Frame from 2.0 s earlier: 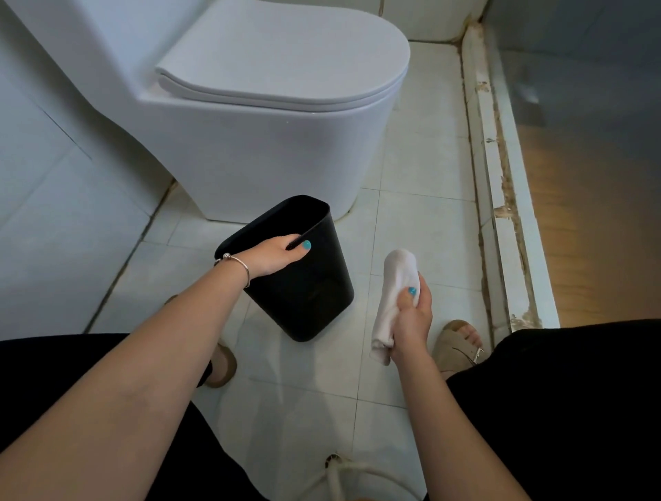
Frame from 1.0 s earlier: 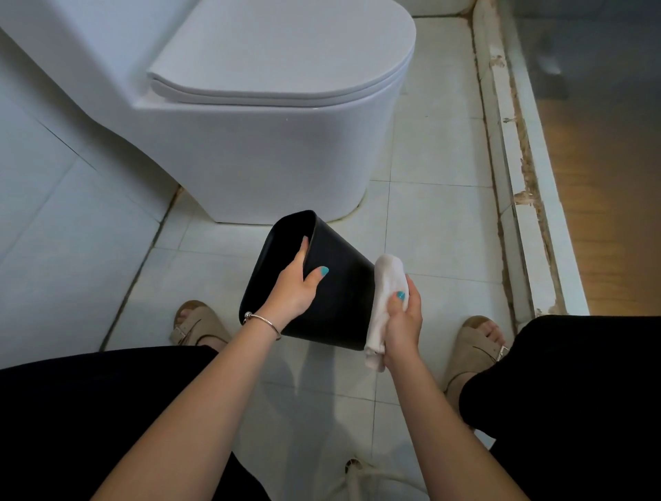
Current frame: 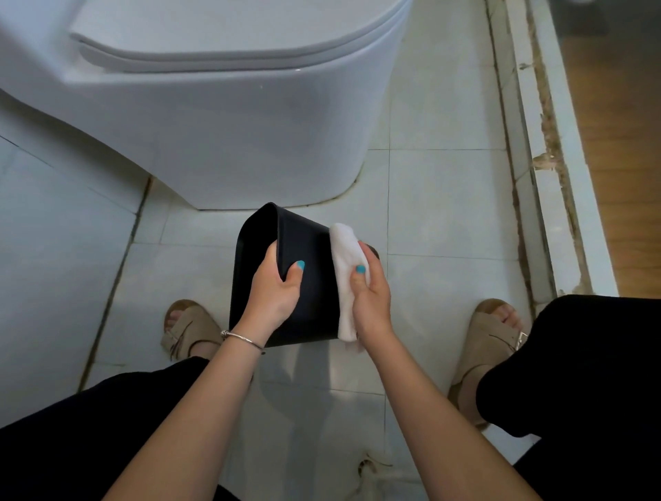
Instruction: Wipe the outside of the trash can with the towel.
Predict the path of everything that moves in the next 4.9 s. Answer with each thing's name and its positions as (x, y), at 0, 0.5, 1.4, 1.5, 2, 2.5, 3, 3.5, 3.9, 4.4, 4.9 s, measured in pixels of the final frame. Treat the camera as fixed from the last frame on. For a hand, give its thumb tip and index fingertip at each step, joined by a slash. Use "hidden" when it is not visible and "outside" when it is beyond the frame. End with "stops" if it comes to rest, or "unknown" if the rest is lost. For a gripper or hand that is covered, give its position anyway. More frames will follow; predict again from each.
black trash can: (299, 279) (295, 282) (284, 273) (278, 272) (295, 277) (291, 274) (300, 273) (299, 277) (289, 279) (261, 290) (254, 291)
white towel: (348, 279) (358, 285) (356, 292) (350, 300) (382, 287) (391, 290) (398, 289) (399, 282) (376, 282) (350, 299) (342, 305)
left hand: (298, 260)/(290, 239) (289, 261)/(282, 240) (319, 256)/(320, 233) (319, 258)/(318, 234) (307, 249)/(304, 231) (302, 264)/(298, 242) (312, 280)/(319, 259) (299, 294)/(305, 281) (318, 296)/(325, 260) (330, 233)/(290, 195) (291, 243)/(268, 199)
right hand: (357, 266)/(359, 244) (368, 263)/(370, 245) (375, 275)/(381, 253) (366, 284)/(372, 263) (408, 269)/(405, 252) (416, 277)/(416, 258) (423, 276)/(423, 259) (425, 268)/(425, 246) (398, 261)/(399, 237) (368, 276)/(368, 254) (364, 281)/(362, 259)

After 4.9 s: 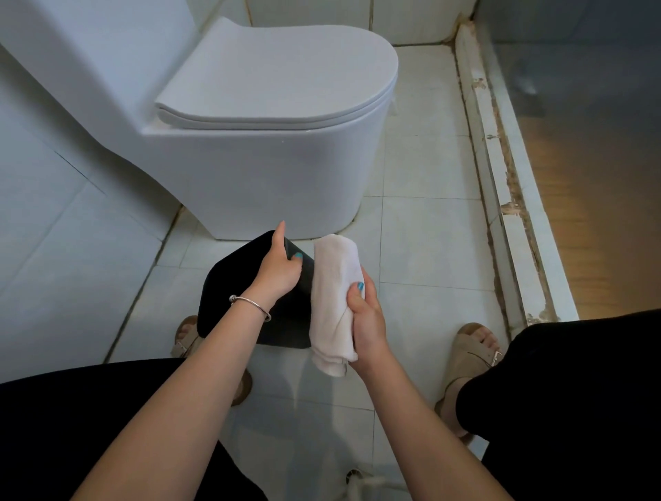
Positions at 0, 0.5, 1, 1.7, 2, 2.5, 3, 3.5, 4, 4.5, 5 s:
black trash can: (264, 291) (274, 298) (303, 292) (291, 286) (293, 280) (292, 280) (287, 285) (285, 286) (282, 286) (287, 285) (292, 286)
white towel: (335, 302) (360, 306) (384, 295) (387, 285) (377, 293) (360, 289) (358, 288) (343, 281) (312, 272) (334, 284) (344, 282)
left hand: (297, 253)/(281, 220) (299, 264)/(280, 226) (300, 261)/(269, 229) (289, 259)/(265, 226) (297, 246)/(284, 222) (292, 248)/(289, 224) (286, 257)/(272, 231) (277, 257)/(265, 230) (278, 255)/(265, 228) (293, 254)/(279, 226) (289, 249)/(282, 225)
right hand: (352, 282)/(351, 266) (376, 285)/(377, 266) (401, 277)/(404, 258) (397, 267)/(398, 250) (386, 270)/(387, 261) (362, 268)/(365, 260) (359, 267)/(364, 255) (345, 258)/(346, 246) (313, 251)/(313, 240) (336, 263)/(338, 248) (350, 265)/(350, 250)

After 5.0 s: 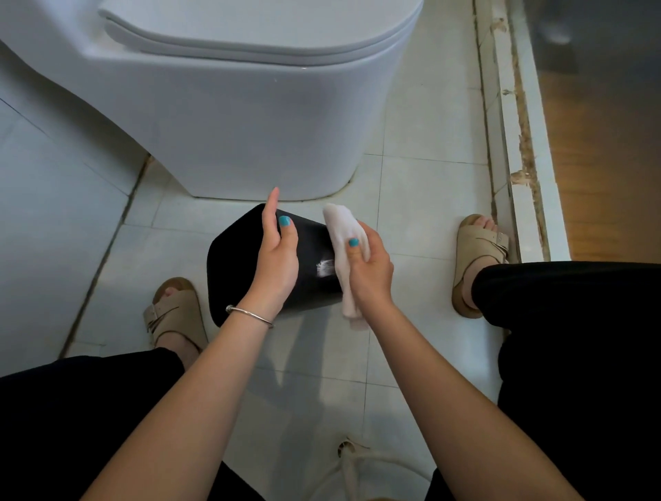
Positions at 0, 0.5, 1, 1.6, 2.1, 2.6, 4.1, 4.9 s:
white towel: (346, 258) (323, 248) (324, 247) (336, 241) (348, 247) (351, 257) (305, 250) (335, 267)
left hand: (284, 220)/(275, 190) (282, 208)/(277, 186) (294, 209)/(288, 188) (307, 205)/(307, 184) (304, 213)/(293, 188) (313, 216)/(307, 188) (265, 205)/(277, 193) (258, 200)/(267, 181)
right hand: (353, 239)/(354, 222) (328, 230)/(329, 209) (331, 223)/(332, 202) (327, 234)/(341, 199) (338, 240)/(354, 197) (337, 235)/(362, 217) (299, 223)/(296, 192) (326, 249)/(334, 214)

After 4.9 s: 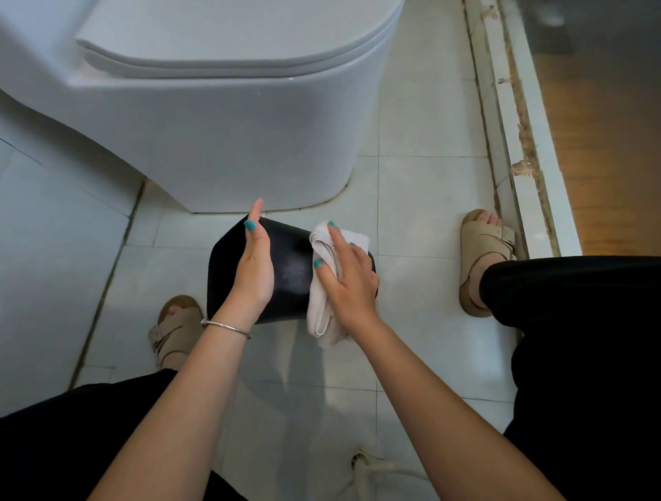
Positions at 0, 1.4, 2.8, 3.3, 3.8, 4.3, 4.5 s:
white towel: (333, 279) (323, 277) (323, 261) (348, 268) (321, 258) (356, 276) (362, 282)
left hand: (247, 217)/(256, 197) (218, 226)/(223, 205) (285, 197)/(283, 180) (274, 216)/(265, 192) (298, 230)/(285, 199) (296, 224)/(286, 197) (303, 228)/(291, 201)
right hand: (321, 261)/(328, 224) (293, 265)/(295, 238) (309, 236)/(305, 203) (341, 233)/(336, 213) (308, 212)/(287, 200) (351, 231)/(341, 224) (368, 237)/(358, 231)

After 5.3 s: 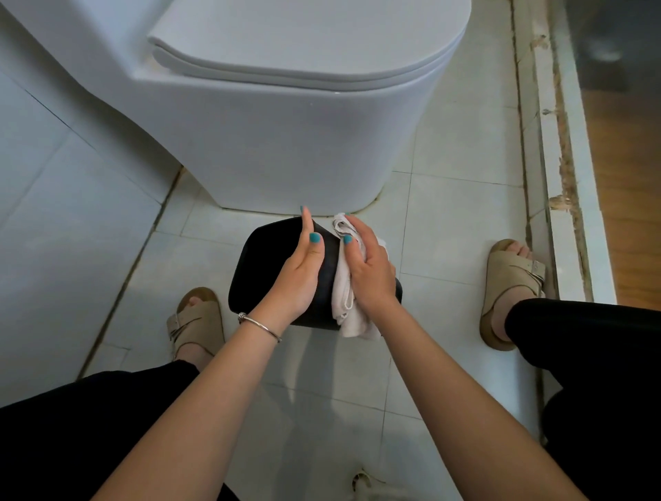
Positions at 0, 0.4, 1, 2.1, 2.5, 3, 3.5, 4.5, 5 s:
black trash can: (308, 275) (306, 281) (301, 273) (303, 278) (306, 275) (297, 280) (294, 280) (288, 280) (289, 274)
white towel: (352, 275) (379, 295) (334, 280) (333, 283) (380, 285) (326, 283) (349, 279) (315, 281) (370, 275)
left hand: (318, 232)/(305, 208) (314, 241)/(298, 221) (280, 215)/(278, 220) (286, 221)/(320, 242) (296, 217)/(308, 242) (277, 224)/(313, 247) (268, 222)/(285, 238) (261, 227)/(292, 248) (264, 223)/(285, 249)
right hand: (349, 236)/(345, 213) (384, 256)/(378, 240) (328, 273)/(322, 238) (327, 275)/(319, 242) (384, 262)/(377, 237) (311, 272)/(298, 246) (341, 258)/(337, 234) (296, 275)/(293, 249) (367, 252)/(363, 235)

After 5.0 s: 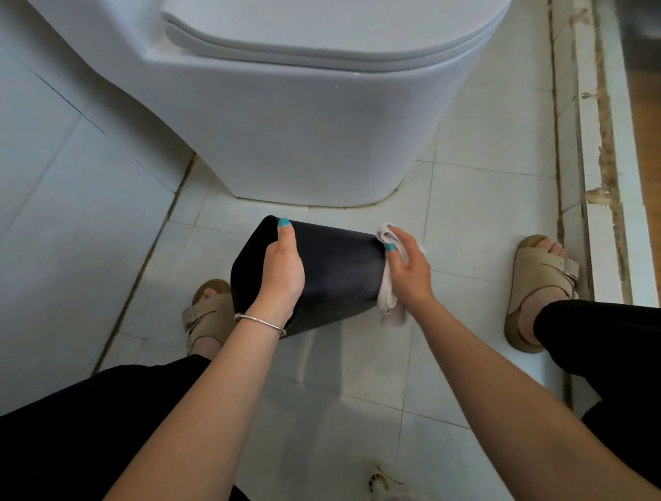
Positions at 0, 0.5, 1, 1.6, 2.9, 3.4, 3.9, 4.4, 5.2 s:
black trash can: (310, 273) (316, 279) (318, 288) (318, 302) (324, 310) (316, 316) (316, 313) (322, 312) (337, 295)
white towel: (393, 273) (414, 293) (422, 303) (408, 328) (395, 324) (386, 333) (390, 332) (402, 325) (439, 308)
left hand: (284, 218)/(306, 245) (291, 217)/(290, 261) (321, 240)/(296, 202) (340, 264)/(311, 236) (359, 283)/(342, 251) (347, 283)/(308, 232) (334, 246)/(318, 259) (324, 267)/(322, 265) (332, 291)/(317, 252)
right hand: (389, 248)/(386, 229) (423, 261)/(427, 241) (438, 265)/(441, 243) (410, 285)/(416, 252) (396, 283)/(398, 248) (380, 291)/(381, 256) (391, 291)/(391, 256) (410, 281)/(413, 249) (462, 267)/(473, 236)

